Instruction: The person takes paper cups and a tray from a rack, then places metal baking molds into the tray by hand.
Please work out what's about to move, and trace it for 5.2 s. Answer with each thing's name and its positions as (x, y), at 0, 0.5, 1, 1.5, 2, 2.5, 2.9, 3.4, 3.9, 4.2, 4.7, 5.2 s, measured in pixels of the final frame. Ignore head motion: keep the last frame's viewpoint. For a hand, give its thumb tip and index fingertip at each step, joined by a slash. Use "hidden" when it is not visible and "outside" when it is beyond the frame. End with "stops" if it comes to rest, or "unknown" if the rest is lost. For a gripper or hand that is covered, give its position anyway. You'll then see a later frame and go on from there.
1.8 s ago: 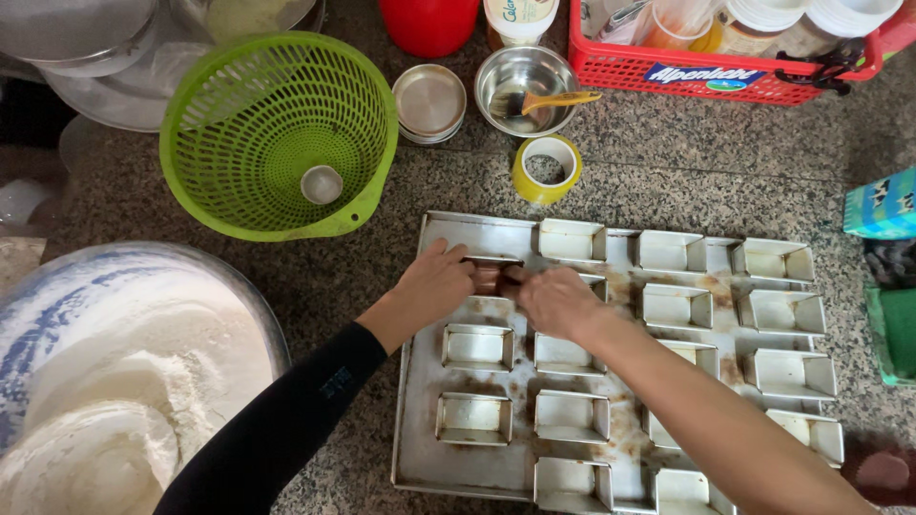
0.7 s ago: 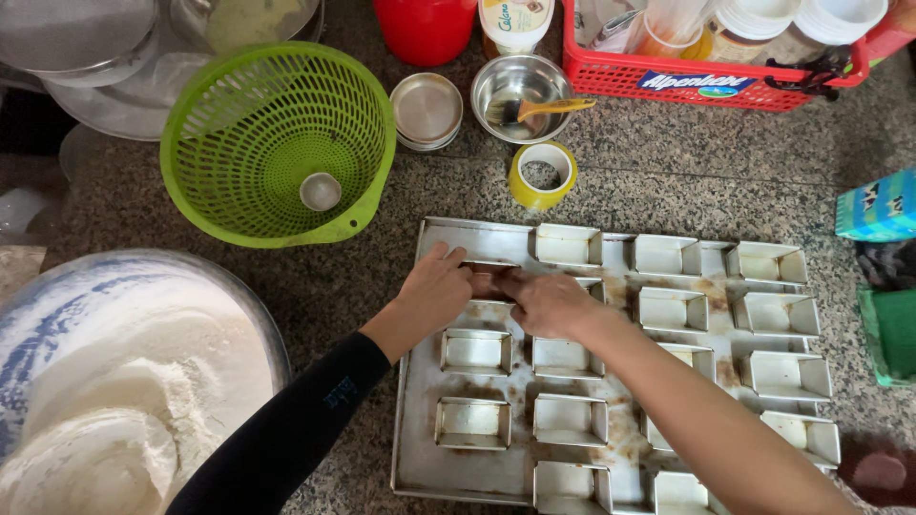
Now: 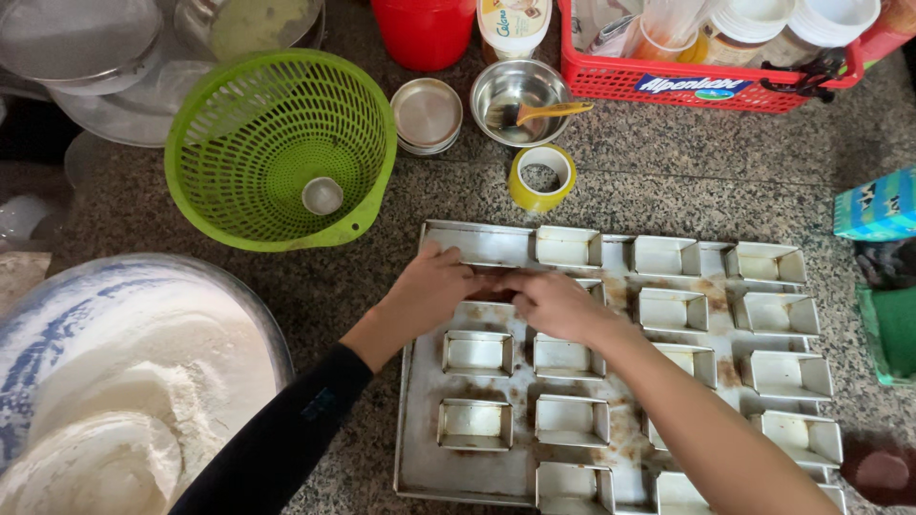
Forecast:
brown paper liner: hidden hidden hidden hidden (903, 466) (727, 413) (476, 349) (470, 359) (473, 359) (478, 357) (475, 356) (471, 351)
left hand: (454, 292)/(476, 280) (487, 285)/(503, 254) (883, 476)/(883, 460) (872, 482)/(860, 481) (894, 464)/(879, 453) (692, 393)/(693, 391) (455, 373)/(457, 356) (455, 392)/(475, 366) (468, 394)/(480, 365) (436, 379)/(450, 364) (427, 364)/(421, 367) (434, 358)/(432, 361)
right hand: (518, 302)/(498, 288) (628, 275)/(626, 283) outside outside (910, 483)/(904, 450) (877, 413)/(865, 387) (619, 354)/(609, 332) (533, 368)/(520, 350) (525, 364)/(511, 354) (533, 375)/(506, 369) (539, 372)/(504, 368) (534, 372)/(515, 375)

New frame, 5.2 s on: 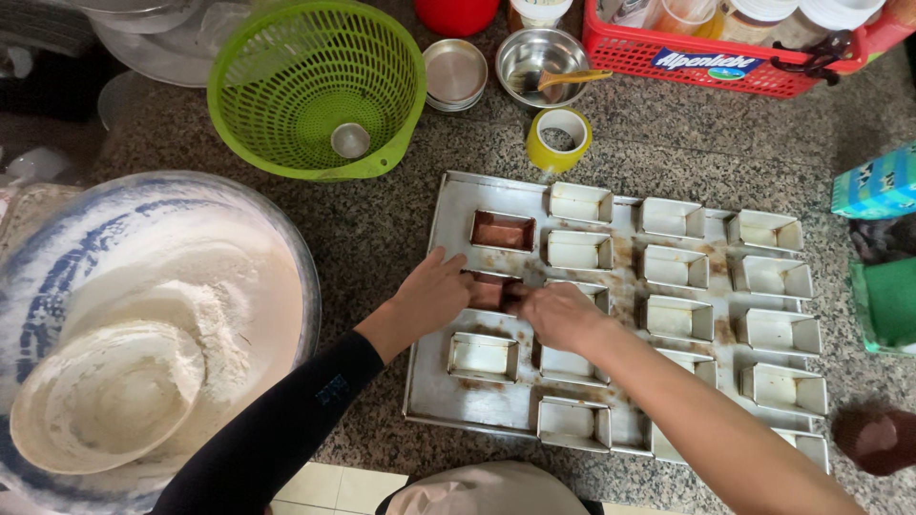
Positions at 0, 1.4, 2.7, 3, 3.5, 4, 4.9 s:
brown paper liner: hidden hidden hidden hidden hidden (895, 454) (681, 363)
stack of brown paper liners: (875, 439) (875, 439) (875, 439) (875, 439) (875, 439) (885, 471) (913, 466)
left hand: (455, 297)/(452, 301) (458, 304)/(464, 296) (486, 276)/(510, 260) (699, 355)/(702, 331) (897, 476)/(877, 464) (882, 467)/(869, 459) (671, 366)/(672, 357)
right hand: (546, 317)/(528, 321) (521, 319)/(502, 275) (590, 280)/(576, 261) (769, 335)/(753, 353) outside outside (865, 371)/(854, 376)

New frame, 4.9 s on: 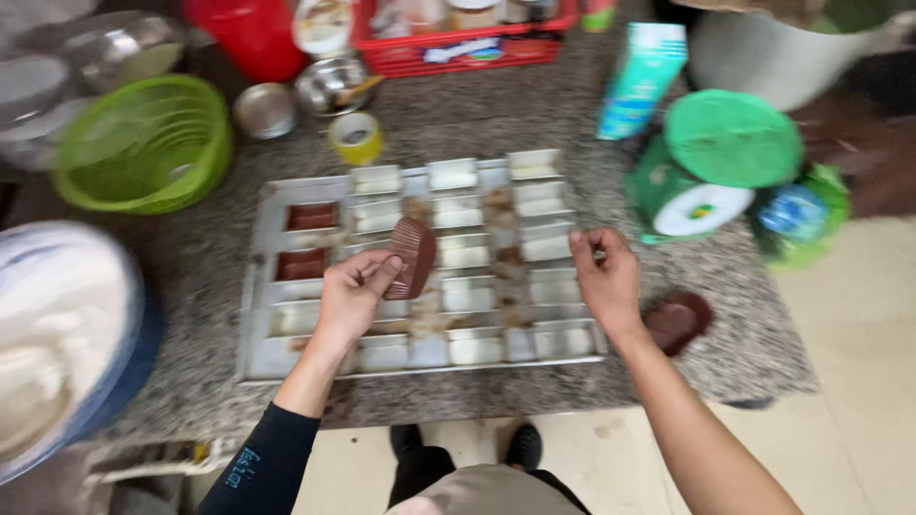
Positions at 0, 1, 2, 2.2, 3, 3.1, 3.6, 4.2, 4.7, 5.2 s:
brown paper liner: (409, 259) (283, 310) (300, 310) (303, 310) (315, 310) (313, 310) (310, 310) (314, 309) (305, 310) (314, 433)
left hand: (396, 261)/(405, 257) (303, 345)/(311, 331) (274, 326)/(283, 329) (276, 326)/(281, 330) (298, 325)/(299, 327) (296, 322)/(296, 326) (296, 323)/(289, 327) (304, 328)/(301, 331) (305, 328)/(303, 328) (247, 279)/(251, 256)
right hand: (576, 234)/(581, 244) (328, 309)/(316, 301) (357, 320)/(346, 324) (357, 321)/(361, 325) (361, 323)/(358, 325) (359, 322)/(352, 322) (356, 321)/(344, 319) (351, 326)/(338, 318) (333, 294)/(318, 297) (368, 253)/(360, 253)

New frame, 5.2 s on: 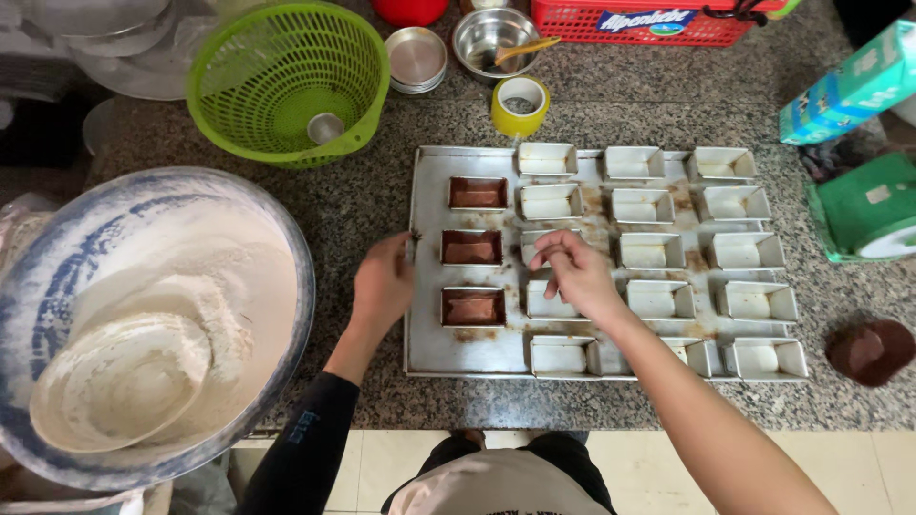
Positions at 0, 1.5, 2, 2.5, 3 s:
metal baking tray with loaf molds: (597, 259) (593, 337) (607, 354) (380, 376) (142, 345)
left hand: (405, 262)/(407, 236) (396, 378)/(398, 380) (359, 395)/(372, 398) (78, 483)/(134, 467) outside
right hand: (553, 252)/(539, 249) (739, 376)/(720, 373) (787, 382)/(751, 375) (627, 320)/(600, 315) (404, 282)/(379, 287)

